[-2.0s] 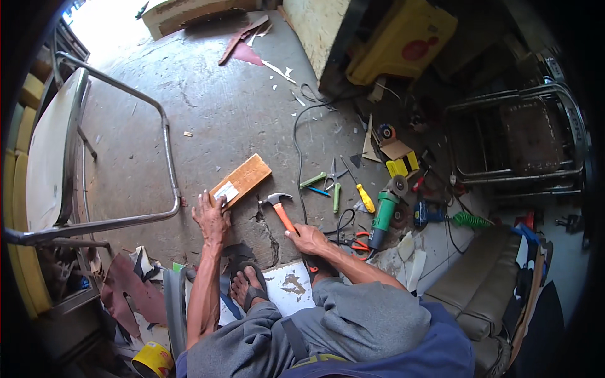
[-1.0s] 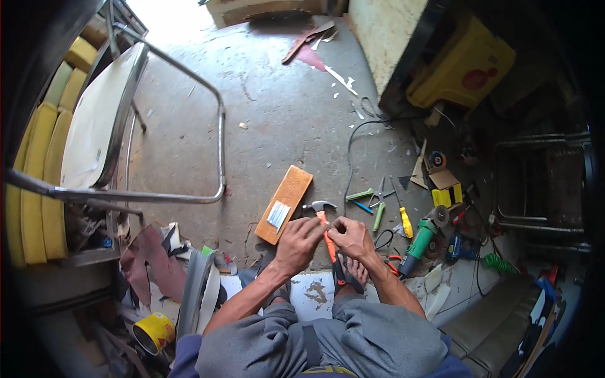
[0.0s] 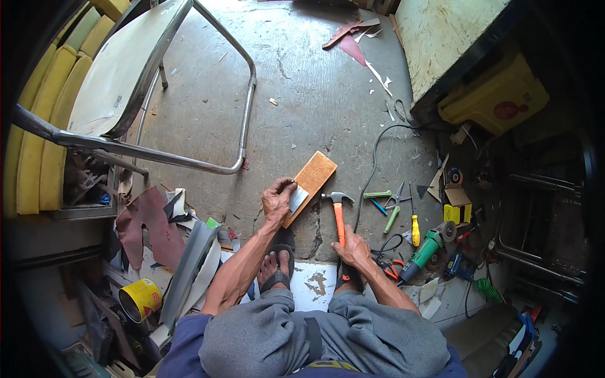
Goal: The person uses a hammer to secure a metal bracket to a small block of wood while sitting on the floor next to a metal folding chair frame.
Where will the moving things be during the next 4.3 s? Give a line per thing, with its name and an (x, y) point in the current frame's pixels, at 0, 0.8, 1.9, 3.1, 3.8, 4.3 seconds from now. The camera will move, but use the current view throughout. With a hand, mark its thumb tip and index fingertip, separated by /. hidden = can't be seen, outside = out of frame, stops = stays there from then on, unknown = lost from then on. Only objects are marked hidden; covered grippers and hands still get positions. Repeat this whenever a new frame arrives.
orange-handled claw hammer: (340, 229) (340, 221) (325, 218) (328, 208) (325, 215) (327, 215)
right hand: (333, 244)/(345, 232) (337, 235)/(344, 226) (328, 231)/(335, 227) (330, 222)/(337, 218) (326, 227)/(335, 224) (326, 228)/(336, 225)

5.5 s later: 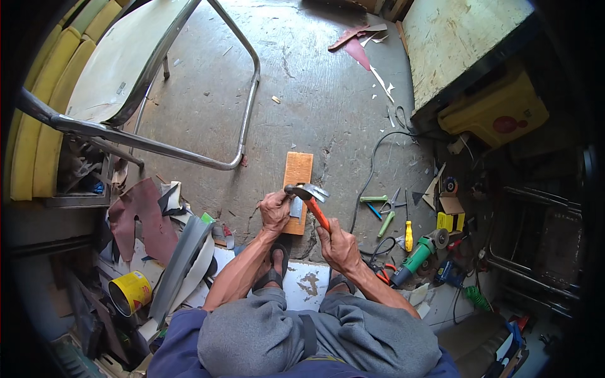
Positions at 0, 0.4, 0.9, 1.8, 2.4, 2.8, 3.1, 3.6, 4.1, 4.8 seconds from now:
orange-handled claw hammer: (320, 216) (327, 216) (326, 217) (324, 217) (317, 238) (318, 237) (318, 237) (318, 237) (327, 217) (325, 229)
right hand: (320, 230)/(328, 225) (325, 231)/(332, 226) (326, 232)/(334, 227) (328, 232)/(336, 230) (322, 252)/(330, 248) (322, 251)/(330, 247) (321, 251)/(330, 247) (321, 250)/(329, 247) (331, 230)/(337, 227) (327, 243)/(336, 241)

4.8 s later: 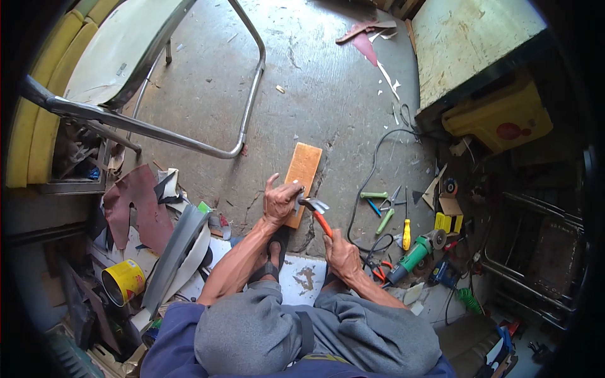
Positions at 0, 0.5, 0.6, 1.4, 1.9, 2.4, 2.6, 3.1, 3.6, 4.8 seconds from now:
left hand: (299, 192)/(301, 186) (298, 194)/(298, 187) (296, 194)/(295, 188) (297, 195)/(296, 191) (297, 198)/(298, 193) (296, 199)/(299, 192) (295, 195)/(294, 190) (289, 193)/(287, 187) (292, 193)/(291, 188) (287, 199)/(293, 192)

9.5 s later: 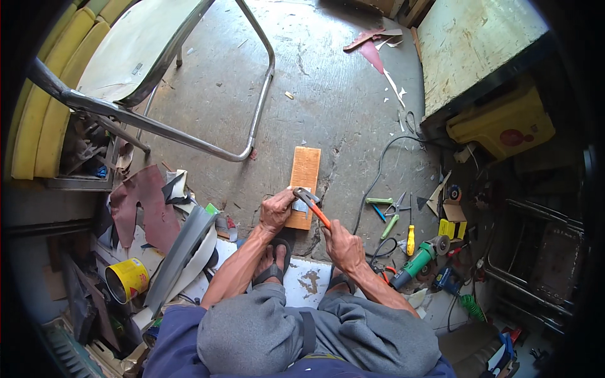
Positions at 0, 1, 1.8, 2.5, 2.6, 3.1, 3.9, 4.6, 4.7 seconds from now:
orange-handled claw hammer: (320, 215) (339, 219) (332, 225) (339, 223) (339, 223) (337, 222) (333, 229) stops
left hand: (291, 198)/(296, 190) (304, 198)/(303, 194) (301, 194)/(300, 189) (305, 205)/(303, 200) (304, 205)/(303, 200) (302, 206)/(303, 202) (303, 209)/(305, 205) (299, 200)/(297, 195) (299, 201)/(297, 196)
right hand: (324, 231)/(333, 230) (338, 234)/(346, 235) (334, 241)/(342, 240) (338, 238)/(345, 240) (338, 238)/(345, 240) (336, 237)/(344, 238) (334, 240)/(343, 238) stops

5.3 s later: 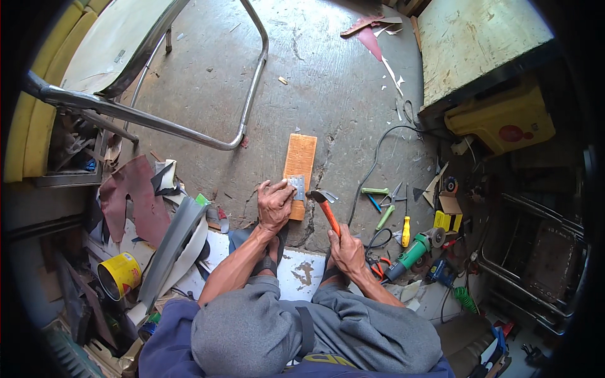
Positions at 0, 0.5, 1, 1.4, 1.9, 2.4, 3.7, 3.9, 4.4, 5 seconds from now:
left hand: (294, 193)/(293, 189) (292, 197)/(294, 191) (293, 198)/(295, 192) (293, 192)/(292, 187) (289, 184)/(286, 179) (288, 191)/(286, 186) (287, 193)/(286, 188) stops
right hand: (330, 233)/(338, 232) (326, 231)/(334, 225) (324, 231)/(334, 229) (328, 234)/(337, 234) (327, 234)/(335, 233) (328, 231)/(335, 230) (322, 228)/(329, 223) (327, 226)/(334, 222) (321, 228)/(328, 224) (323, 230)/(330, 227)

